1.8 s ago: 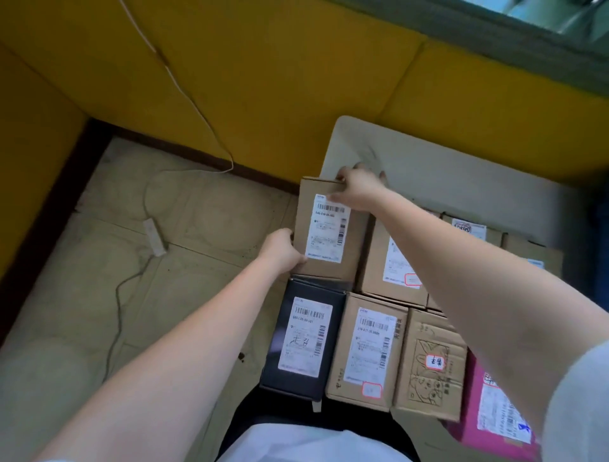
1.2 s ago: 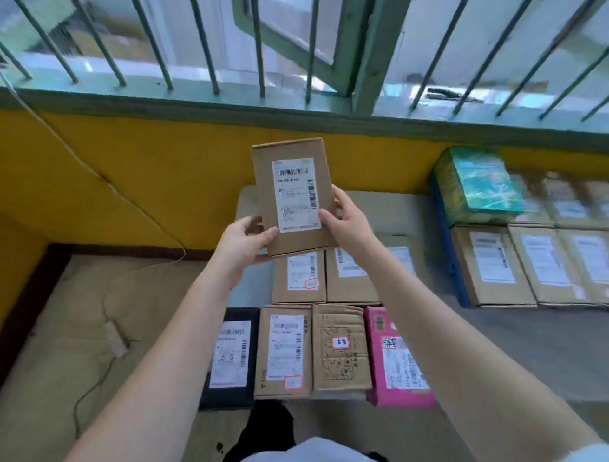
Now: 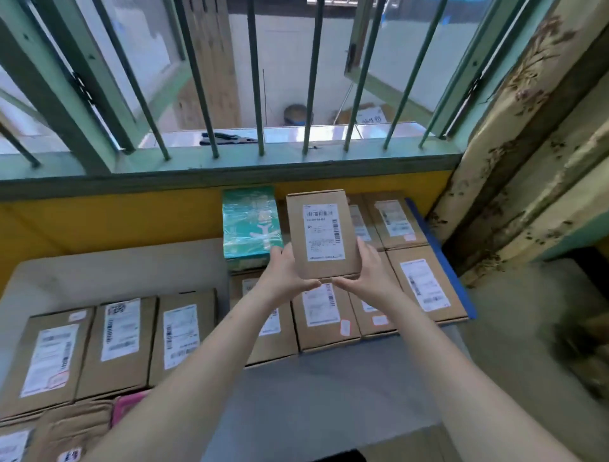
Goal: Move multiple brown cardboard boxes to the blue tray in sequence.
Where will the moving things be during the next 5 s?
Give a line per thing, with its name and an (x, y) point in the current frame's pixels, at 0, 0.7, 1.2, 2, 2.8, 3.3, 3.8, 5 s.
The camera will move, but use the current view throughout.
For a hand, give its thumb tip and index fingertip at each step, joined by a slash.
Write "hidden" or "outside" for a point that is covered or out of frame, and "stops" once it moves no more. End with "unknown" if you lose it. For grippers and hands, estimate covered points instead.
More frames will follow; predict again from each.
brown cardboard box with white label: (324, 233) (305, 222) stops
brown box with red-edged and white stickers: (50, 360) (50, 360) (50, 360) (53, 356) (22, 331) (218, 322) (269, 305) (263, 307)
left hand: (322, 282)/(302, 247) (297, 262)/(283, 229) (117, 327)/(86, 314) (41, 386)/outside outside (181, 338)/(177, 326) (250, 321)/(246, 315) outside
right hand: (330, 280)/(352, 237) (320, 254)/(327, 226) (167, 289)/(177, 256) (59, 346)/(82, 294) (15, 282)/(24, 279) (224, 332)/(250, 305) (294, 321)/(294, 302) (33, 359)/(58, 337)

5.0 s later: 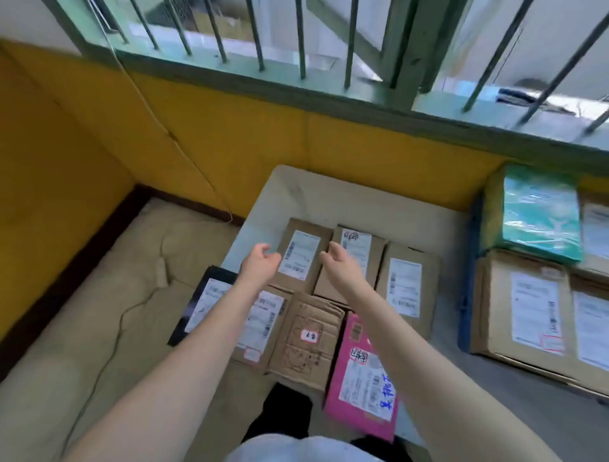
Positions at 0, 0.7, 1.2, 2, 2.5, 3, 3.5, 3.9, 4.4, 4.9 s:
brown cardboard box with white label: (299, 255) (296, 253) (291, 223) outside outside stops
brown box with stamped white label: (354, 259) (354, 259) (354, 259) (354, 259) (354, 259) (354, 259) (354, 259) (346, 263) (371, 232) (593, 270)
left hand: (278, 252)/(269, 246) (279, 246)/(280, 254) (273, 215)/(270, 222) (550, 305)/(531, 290) (530, 327)/(495, 307) (477, 299)/(446, 273) (332, 267)/(319, 256) (322, 266)/(315, 261) (332, 251)/(343, 234) (529, 305)/(551, 268)
right hand: (323, 253)/(330, 242) (305, 250)/(315, 243) (310, 229)/(327, 218) outside outside outside (392, 267)/(382, 272) (384, 262)/(374, 276) (385, 251)/(397, 244) outside

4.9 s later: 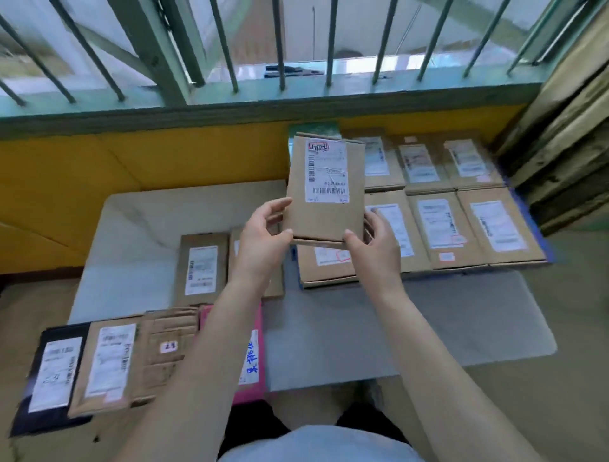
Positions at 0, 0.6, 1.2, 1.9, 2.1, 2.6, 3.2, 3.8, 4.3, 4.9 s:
brown box with stamped white label: (326, 188) (471, 157) (427, 159) (423, 155) stops
brown cardboard box with white label: (202, 269) (202, 269) (202, 269) (202, 269) (202, 269) (202, 269) (204, 267) (189, 246) (261, 200) (471, 226)
left hand: (285, 232)/(289, 198) (450, 209)/(451, 178) (416, 198)/(403, 173) (322, 205)/(311, 189) (231, 246)/(220, 234) (170, 274)/(162, 273) (185, 264)/(181, 279) (167, 245)/(169, 249) (229, 221)/(232, 212) (491, 261)/(455, 239)
right hand: (345, 233)/(350, 210) (491, 209)/(509, 176) (443, 191)/(460, 161) (364, 170)/(375, 143) (275, 190)/(284, 170) (203, 229)/(219, 246) (203, 219)/(215, 236) (210, 216)/(218, 229) (279, 193)/(290, 173) (507, 222)/(489, 207)

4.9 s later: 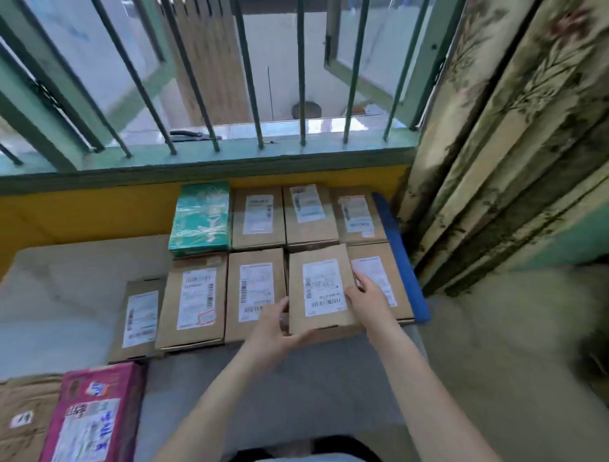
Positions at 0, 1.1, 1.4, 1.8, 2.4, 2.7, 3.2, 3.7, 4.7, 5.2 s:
brown cardboard box with white label: (140, 318) (140, 318) (140, 318) (140, 318) (119, 289) (111, 248) (324, 208) (370, 204) (358, 208) (358, 208)
left hand: (314, 331)/(301, 303) (236, 315)/(230, 297) (95, 354)/(94, 340) (88, 339)/(89, 330) (88, 312)/(89, 302) (75, 281)/(70, 268) (298, 231)/(294, 218) (362, 237)/(345, 212) (185, 271)/(170, 256) (83, 336)/(80, 326)
right hand: (347, 286)/(346, 268) (302, 257)/(309, 245) (163, 276)/(173, 257) (120, 296)/(154, 287) (123, 272)/(148, 275) (130, 241)/(143, 236) (329, 239)/(357, 211) (388, 235)/(403, 201) (237, 226)/(251, 209) (106, 271)/(133, 264)

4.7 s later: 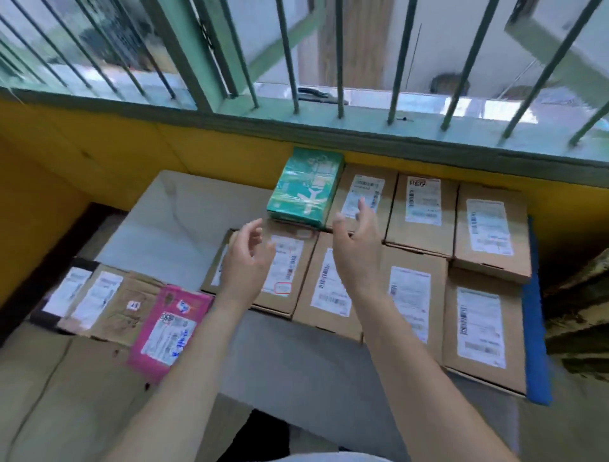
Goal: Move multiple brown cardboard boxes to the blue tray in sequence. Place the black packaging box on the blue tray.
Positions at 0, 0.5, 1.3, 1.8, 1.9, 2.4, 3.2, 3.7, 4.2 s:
brown box with small corner sticker: (218, 266) (218, 266) (210, 226) (235, 199) (260, 207) (467, 298) (485, 332) stops
left hand: (273, 240)/(264, 220) (181, 262)/(182, 252) (191, 233)/(192, 229) (209, 215)/(210, 200) (229, 222)/(232, 206) (417, 310)/(417, 291) (446, 387)/(455, 335) (409, 350)/(388, 309) (159, 345)/(150, 325)
right hand: (338, 211)/(359, 195) (210, 213)/(233, 213) (232, 211)/(247, 223) (261, 203)/(275, 189) (290, 213)/(303, 196) (520, 313)/(518, 291) (526, 368)/(538, 346) (487, 321)/(513, 295) (220, 291)/(242, 261)

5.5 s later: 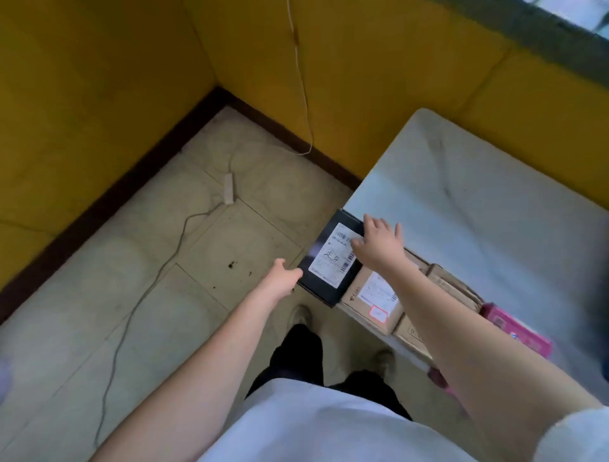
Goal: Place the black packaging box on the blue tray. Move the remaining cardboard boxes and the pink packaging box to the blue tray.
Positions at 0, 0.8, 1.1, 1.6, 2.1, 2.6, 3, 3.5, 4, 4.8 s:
black box with white label: (334, 256) outside outside outside outside outside stops
brown box with red-edged sticker: (378, 296) (378, 296) (378, 296) (378, 296) (378, 296) (378, 296) (385, 283) (436, 246) outside outside
left hand: (299, 271)/(283, 261) (598, 293)/(569, 279) outside outside outside (404, 299)/(383, 285) (347, 283)/(331, 276) (420, 254)/(393, 252) outside outside
right hand: (355, 237)/(367, 215) outside outside outside outside (514, 279)/(522, 247) (415, 258)/(420, 246) (473, 223)/(470, 205) outside outside

